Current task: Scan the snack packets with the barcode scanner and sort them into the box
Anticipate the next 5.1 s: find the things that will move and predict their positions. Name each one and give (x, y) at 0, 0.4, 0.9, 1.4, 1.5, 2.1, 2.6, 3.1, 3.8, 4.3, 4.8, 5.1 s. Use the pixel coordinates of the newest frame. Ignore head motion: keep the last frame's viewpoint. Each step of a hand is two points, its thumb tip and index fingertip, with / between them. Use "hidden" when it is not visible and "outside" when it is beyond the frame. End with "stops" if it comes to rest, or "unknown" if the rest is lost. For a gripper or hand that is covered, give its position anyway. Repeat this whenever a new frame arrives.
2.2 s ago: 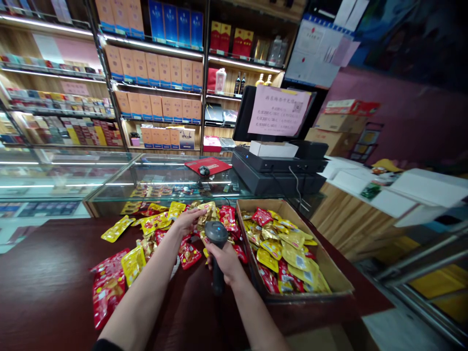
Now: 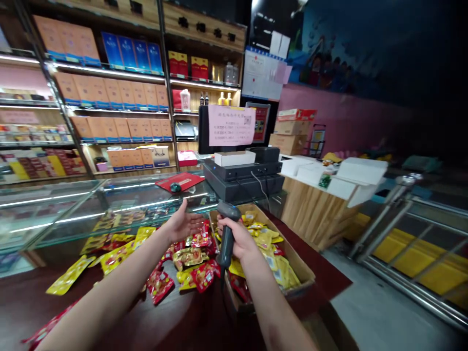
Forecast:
black handheld barcode scanner: (227, 231) (191, 258) (200, 262) (199, 262) (192, 260) (187, 262) (189, 258) (184, 258) (192, 253) (193, 249) (245, 220) (268, 219)
gold snack packet: (190, 257) (190, 257) (190, 257) (186, 257) (187, 257) (179, 255) (179, 237) (183, 227) (181, 232) (180, 233) (226, 208) (248, 220)
left hand: (186, 199)/(206, 215) (152, 231)/(175, 243) (159, 247)/(173, 248) (179, 261)/(179, 252) (181, 268)/(182, 250) (171, 260)/(174, 252) (172, 250)/(174, 245) (177, 244)/(178, 242) (177, 245)/(177, 240) (145, 228)/(176, 231) (205, 193)/(227, 203) (225, 190)/(240, 201)
right hand: (219, 221)/(218, 218) (181, 253)/(183, 247) (192, 256)/(193, 251) (189, 255)/(190, 251) (184, 255)/(185, 250) (177, 258)/(177, 250) (176, 259)/(176, 250) (172, 257)/(174, 265) (181, 250)/(182, 241) (183, 240)/(184, 234) (238, 209)/(236, 206) (262, 207)/(260, 205)

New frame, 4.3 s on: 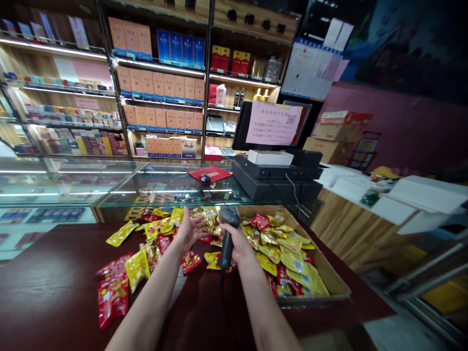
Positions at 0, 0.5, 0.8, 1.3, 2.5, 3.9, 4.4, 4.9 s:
black handheld barcode scanner: (228, 234) (282, 219) (306, 222) (271, 219) (207, 251) (218, 241) stops
gold snack packet: (210, 219) (271, 201) (297, 215) hidden hidden hidden hidden hidden
red snack packet: (191, 261) (191, 261) (191, 261) (191, 261) (195, 252) (202, 228) stops
left hand: (187, 207)/(211, 216) (242, 186)/(262, 200) (260, 187)/(273, 201) (221, 189)/(237, 199) (189, 241)/(194, 242) (208, 230)/(203, 228) (208, 224)/(202, 220) (209, 225)/(206, 219)
right hand: (220, 224)/(220, 220) (275, 207)/(272, 204) (301, 209)/(298, 207) (265, 209)/(263, 205) (197, 243)/(198, 242) (208, 236)/(210, 244) (209, 231)/(210, 236) (209, 232)/(210, 239)

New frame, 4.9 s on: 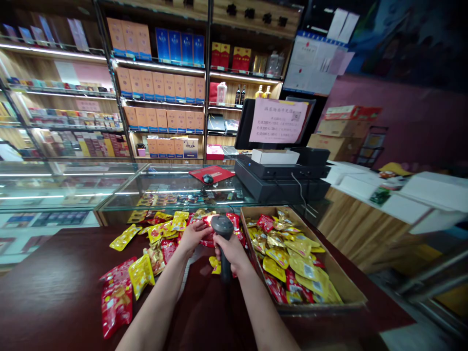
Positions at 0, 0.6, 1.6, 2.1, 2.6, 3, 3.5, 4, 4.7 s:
black handheld barcode scanner: (224, 242) (229, 241) (352, 263) (277, 252) (237, 268) (229, 265) (237, 244) (235, 238) (228, 246)
red snack packet: (208, 228) (211, 233) (306, 255) (310, 255) stops
yellow snack packet: (216, 264) (216, 264) (216, 264) (216, 264) (216, 264) (216, 261) (219, 238) (213, 244) (208, 224)
left hand: (214, 229)/(210, 223) (197, 215)/(211, 227) (284, 204)/(299, 224) (227, 205)/(244, 218) (194, 233)/(208, 242) (215, 250)/(213, 242) (209, 225)/(210, 223) (215, 247)/(215, 235) (216, 232)/(209, 225)
right hand: (214, 237)/(215, 244) (220, 234)/(220, 231) (340, 246)/(338, 242) (269, 242)/(266, 236) (228, 261)/(228, 257) (220, 260)/(220, 254) (228, 240)/(231, 233) (225, 238)/(224, 231) (215, 243)/(217, 247)

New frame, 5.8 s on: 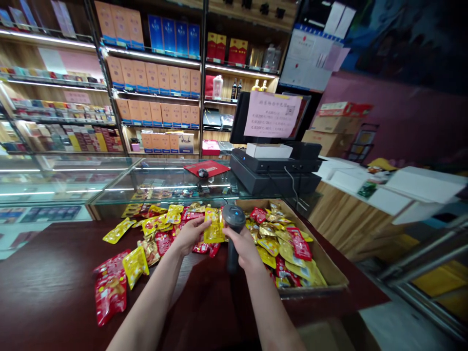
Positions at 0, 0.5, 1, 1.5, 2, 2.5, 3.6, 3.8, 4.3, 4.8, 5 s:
black handheld barcode scanner: (233, 233) (272, 216) (251, 223) (229, 229) (225, 249) (224, 246) (224, 254) (224, 253) (227, 248) (242, 238) (265, 225)
yellow snack packet: (214, 225) (250, 208) (259, 211) (267, 214) stops
red snack packet: (205, 248) (205, 248) (205, 248) (205, 248) (205, 248) (203, 236) (204, 232) (205, 231) (207, 238) (214, 230) (230, 218)
left hand: (210, 219)/(215, 218) (233, 185)/(257, 199) (237, 184)/(251, 197) (186, 203)/(204, 212) (199, 240)/(203, 233) (206, 247)/(206, 238) (206, 237)/(200, 229) (206, 237)/(200, 229) (199, 229)/(204, 233) (188, 204)/(216, 221) (212, 188)/(237, 209)
right hand: (223, 229)/(225, 223) (264, 207)/(263, 205) unknown

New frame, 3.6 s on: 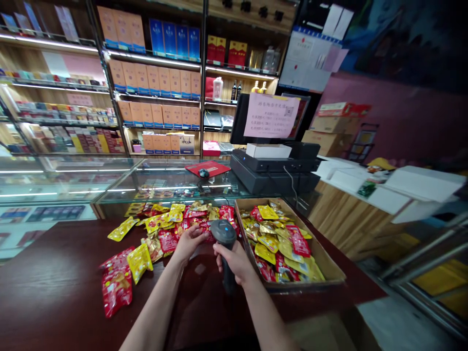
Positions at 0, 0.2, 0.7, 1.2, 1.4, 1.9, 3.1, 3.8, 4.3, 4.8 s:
black handheld barcode scanner: (225, 249) (225, 248) (228, 244) (242, 234) (265, 221) (289, 210) (158, 230) (209, 234) (217, 245) (222, 262)
red snack packet: (205, 230) (207, 229) (208, 236) (215, 228) (231, 216) (250, 209) stops
yellow snack packet: (123, 229) (123, 229) (123, 229) (123, 229) (123, 229) (123, 229) (127, 226) (159, 224) stops
yellow snack packet: (140, 262) (140, 262) (140, 262) (140, 262) (140, 262) (140, 262) (140, 262) (140, 262) (140, 262) (200, 255)
pile of red and yellow snack packets: (174, 222) (174, 222) (174, 222) (174, 222) (174, 222) (174, 222) (174, 222) (198, 219) stops
left hand: (208, 234)/(202, 226) (208, 234)/(202, 227) (201, 226)/(205, 230) (190, 202)/(218, 218) (213, 187)/(237, 207) (230, 175)/(245, 194) (109, 223)/(122, 218) (184, 220)/(177, 215) (188, 229)/(184, 222) (203, 256)/(194, 246)
right hand: (214, 245)/(216, 254) (213, 245)/(216, 254) (220, 238)/(219, 232) (236, 226)/(233, 222) (260, 213)/(256, 210) (283, 203)/(279, 200) (152, 225)/(151, 223) (204, 227)/(204, 225) (211, 240)/(210, 237) (213, 255)/(213, 250)

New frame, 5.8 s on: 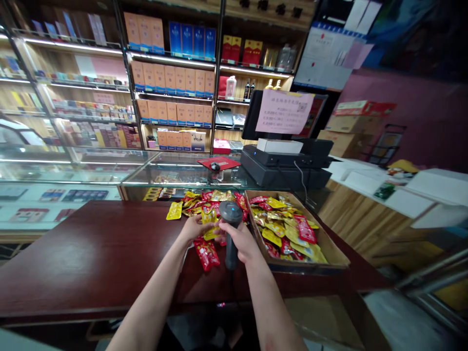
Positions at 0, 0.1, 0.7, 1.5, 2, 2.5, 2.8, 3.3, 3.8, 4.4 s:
black handheld barcode scanner: (231, 228) (226, 233) (224, 236) (225, 234) (241, 228) (280, 225) (312, 220) (285, 222) (232, 253) (230, 251)
yellow snack packet: (209, 219) (208, 215) (207, 212) (206, 212) (218, 226) (256, 219) (285, 215) (283, 220) (281, 226) (281, 226)
red snack packet: (208, 255) (208, 255) (208, 255) (208, 255) (208, 255) (208, 255) (208, 255) (208, 255) (208, 255) (212, 243)
left hand: (216, 226)/(212, 220) (215, 222)/(210, 216) (213, 220)/(207, 215) (215, 219)/(210, 215) (207, 204)/(220, 220) (239, 187)/(260, 210) (269, 184)/(288, 207) (229, 190)/(243, 208) (190, 222)/(205, 243) (214, 247)/(214, 241)
right hand: (218, 224)/(219, 224) (214, 227)/(215, 231) (213, 235)/(215, 238) (214, 232)/(215, 234) (234, 222)/(230, 219) (271, 217)/(266, 215) (300, 213)/(296, 210) (275, 218)/(269, 210) (220, 248)/(219, 245) (221, 246)/(218, 240)

